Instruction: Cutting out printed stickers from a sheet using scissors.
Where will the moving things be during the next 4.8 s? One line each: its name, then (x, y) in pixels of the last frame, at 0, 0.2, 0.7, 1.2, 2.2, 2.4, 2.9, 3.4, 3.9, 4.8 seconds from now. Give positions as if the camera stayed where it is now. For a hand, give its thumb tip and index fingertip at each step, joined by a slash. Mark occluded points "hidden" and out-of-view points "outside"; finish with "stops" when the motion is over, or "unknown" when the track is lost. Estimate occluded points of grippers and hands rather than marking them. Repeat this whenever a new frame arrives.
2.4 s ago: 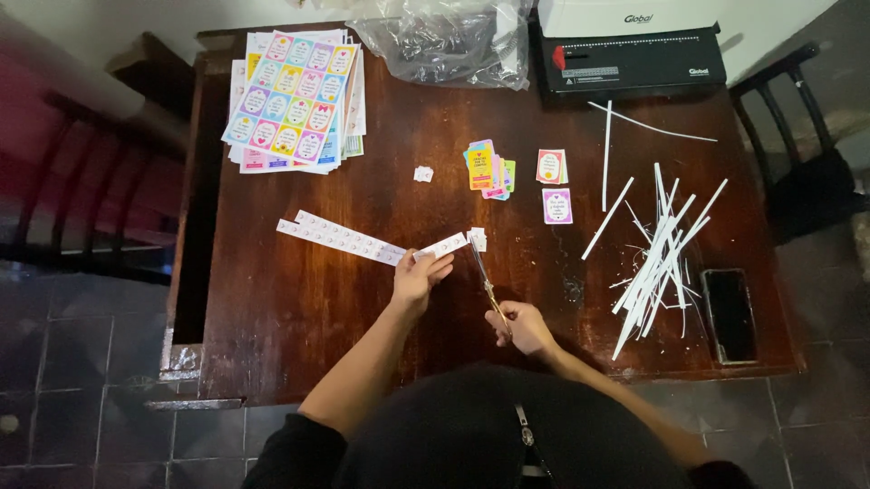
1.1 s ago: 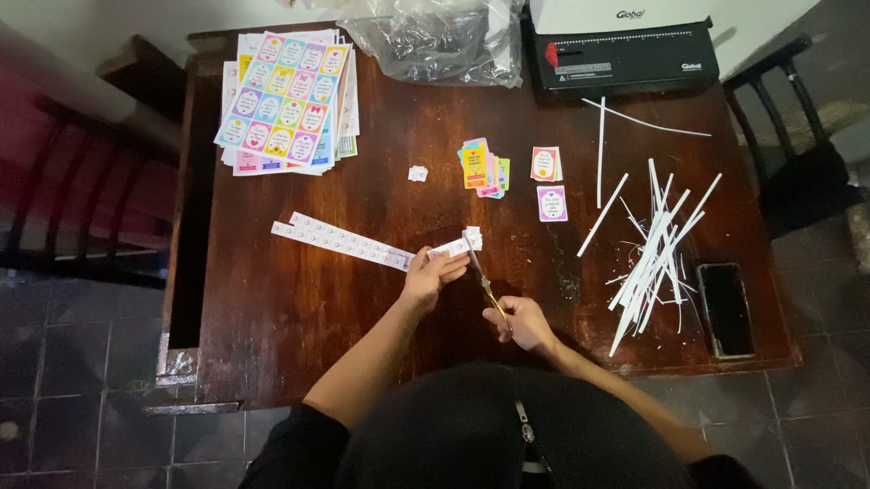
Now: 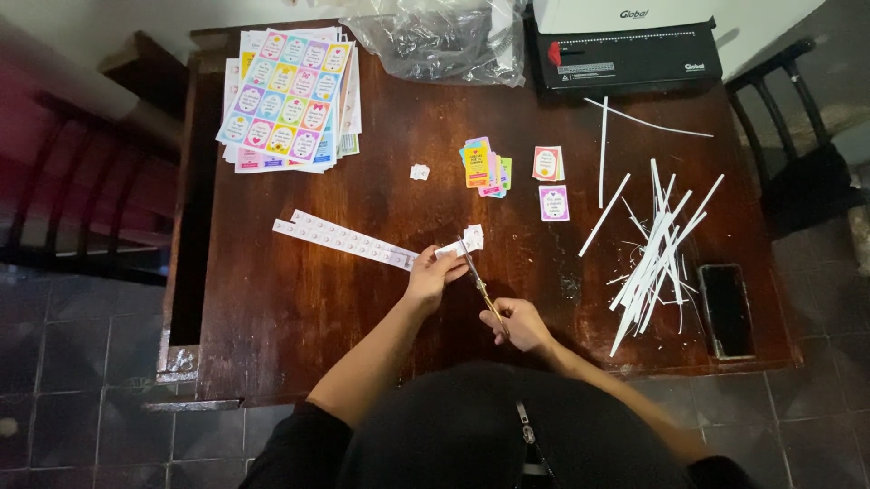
gold-handled scissors: (480, 284) (480, 285) (487, 280) (489, 284) (483, 284) (486, 283) (496, 278) (469, 284) (467, 239) (478, 269)
long white sticker strip: (340, 244) (340, 244) (340, 244) (340, 244) (340, 244) (340, 244) (340, 244) (342, 251) (365, 278) (392, 247)
left hand: (452, 251)/(456, 250) (452, 251)/(455, 250) (447, 248)/(448, 252) (445, 247)/(445, 252) (453, 250)/(453, 254) (457, 247)/(458, 251) (456, 245)/(453, 239) (378, 268)/(381, 255) (426, 269)/(425, 262) (432, 236)/(433, 232)
right hand: (481, 312)/(494, 325) (480, 313)/(494, 326) (485, 308)/(499, 321) (487, 309)/(497, 323) (482, 313)/(497, 326) (485, 309)/(500, 322) (494, 303)/(505, 318) (474, 315)/(488, 327) (450, 279)/(460, 272) (482, 306)/(485, 314)

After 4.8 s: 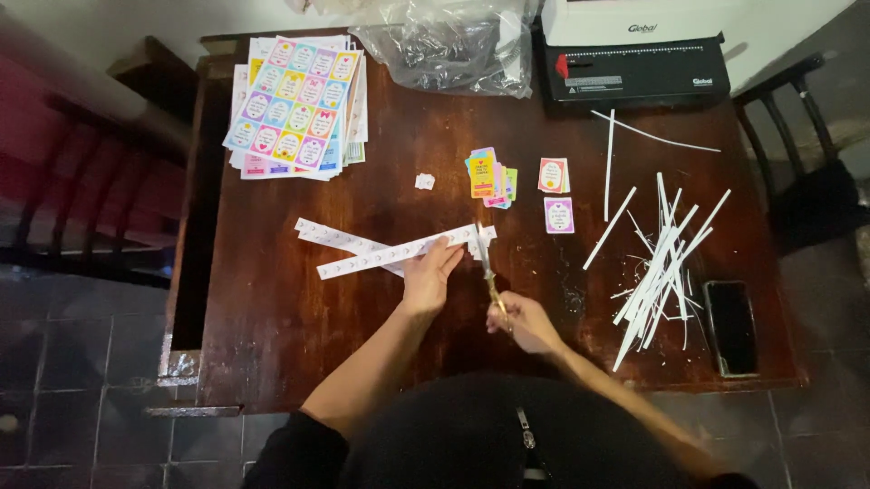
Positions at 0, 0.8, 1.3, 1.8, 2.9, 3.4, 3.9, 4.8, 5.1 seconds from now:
left hand: (442, 240)/(443, 236) (459, 242)/(461, 240) (442, 253)/(444, 252) (443, 252)/(443, 251) (449, 252)/(457, 249) (449, 249)/(458, 247) (454, 248)/(458, 244) stops

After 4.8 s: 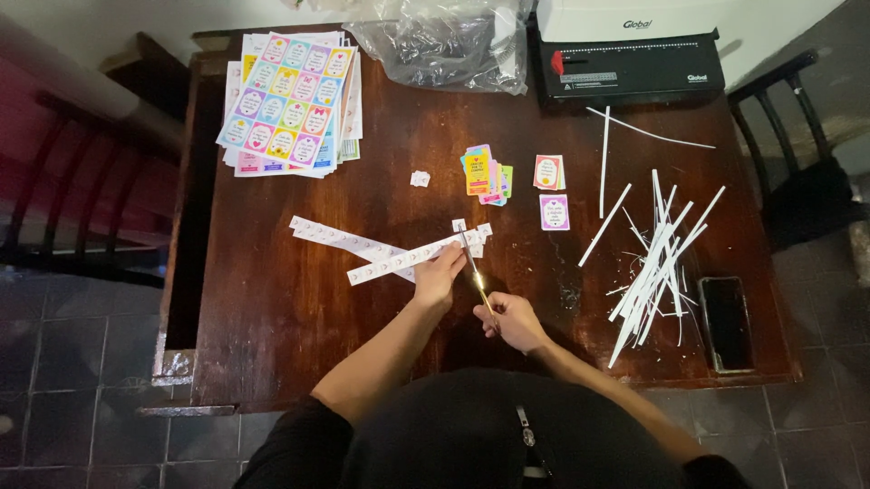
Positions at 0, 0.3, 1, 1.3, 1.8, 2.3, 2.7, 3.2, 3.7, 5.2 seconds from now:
long white sticker strip: (405, 259) (407, 259) (413, 256) (416, 256) (417, 258) (416, 258) (416, 258) (418, 259) (426, 256) (429, 252)
left hand: (455, 244)/(457, 241) (456, 245)/(457, 241) (431, 250)/(437, 249) (441, 249)/(449, 248) stops

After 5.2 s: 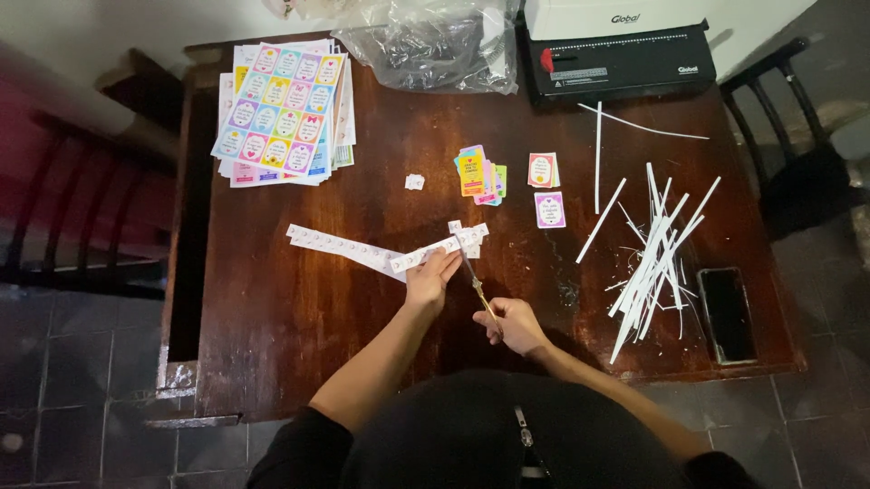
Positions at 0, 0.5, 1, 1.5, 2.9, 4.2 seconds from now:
gold-handled scissors: (476, 284) (473, 291) (471, 288) (477, 288) (475, 288) (490, 253)
long white sticker strip: (424, 254) (424, 255) (425, 257) (430, 255) (436, 253) (448, 259)
left hand: (440, 248)/(446, 245) (442, 247)/(448, 244) (445, 248)/(453, 245) (442, 247)/(447, 247) (440, 249)/(441, 248) (453, 258)/(453, 263)
right hand: (475, 313)/(486, 324) (475, 321)/(487, 334) (472, 319)/(483, 330) (475, 320)/(490, 331) (476, 318)/(487, 327) (474, 289)/(487, 294)

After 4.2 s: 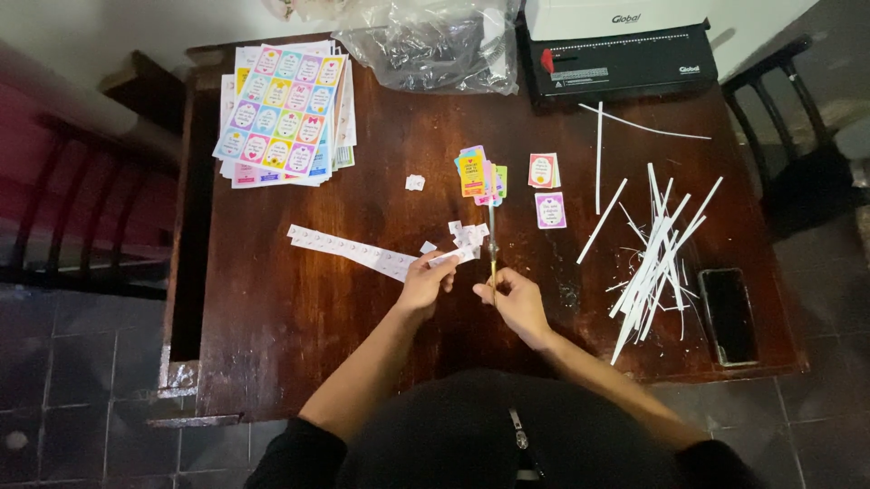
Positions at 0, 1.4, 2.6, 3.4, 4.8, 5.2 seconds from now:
gold-handled scissors: (492, 253) (474, 273) (472, 279) (474, 276) (475, 274) (486, 264)
left hand: (455, 258)/(455, 262) (453, 248)/(451, 252) (447, 252)/(446, 257) (451, 253)/(451, 255) (397, 264)/(405, 245) (419, 249)/(427, 237)
right hand: (476, 289)/(488, 293) (476, 302)/(485, 315) (473, 306)/(483, 321) (474, 305)/(486, 320) (477, 305)/(486, 317) (487, 295)/(494, 307)

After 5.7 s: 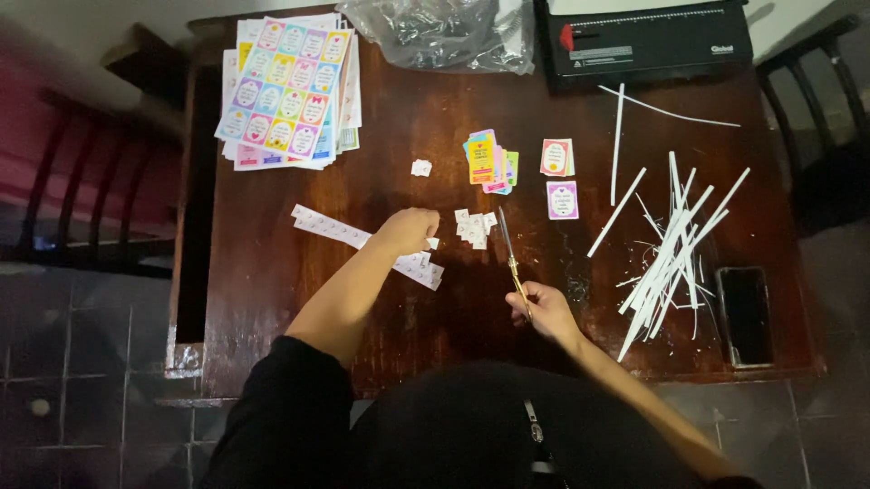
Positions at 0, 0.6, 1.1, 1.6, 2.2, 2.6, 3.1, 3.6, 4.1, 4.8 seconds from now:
gold-handled scissors: (513, 264) (518, 265) (489, 266) (476, 263) (482, 234) (473, 235) (492, 198) (500, 242) (490, 260) (494, 261)
long white sticker strip: (362, 238) (362, 238) (362, 238) (364, 238) (365, 235) (366, 243) (427, 254) (413, 251) stops
small white cut sticker square: (432, 243) (462, 218) hidden hidden hidden hidden hidden hidden hidden hidden
left hand: (424, 248)/(426, 236) (453, 229)/(464, 225) (406, 263)/(412, 258) (407, 261)/(415, 255) (395, 256)/(401, 247) (402, 255)/(404, 253) (475, 295)/(469, 288) (448, 238)/(451, 232) (465, 239)/(468, 234) (471, 238)/(470, 233)
right hand: (510, 296)/(513, 305) (514, 297)/(519, 308) (488, 300)/(495, 311) (476, 298)/(485, 309) (477, 275)/(491, 279) (466, 274)/(479, 275) (477, 246)/(486, 244) (500, 277)/(504, 282) (494, 290)/(498, 303) (497, 290)/(502, 301)

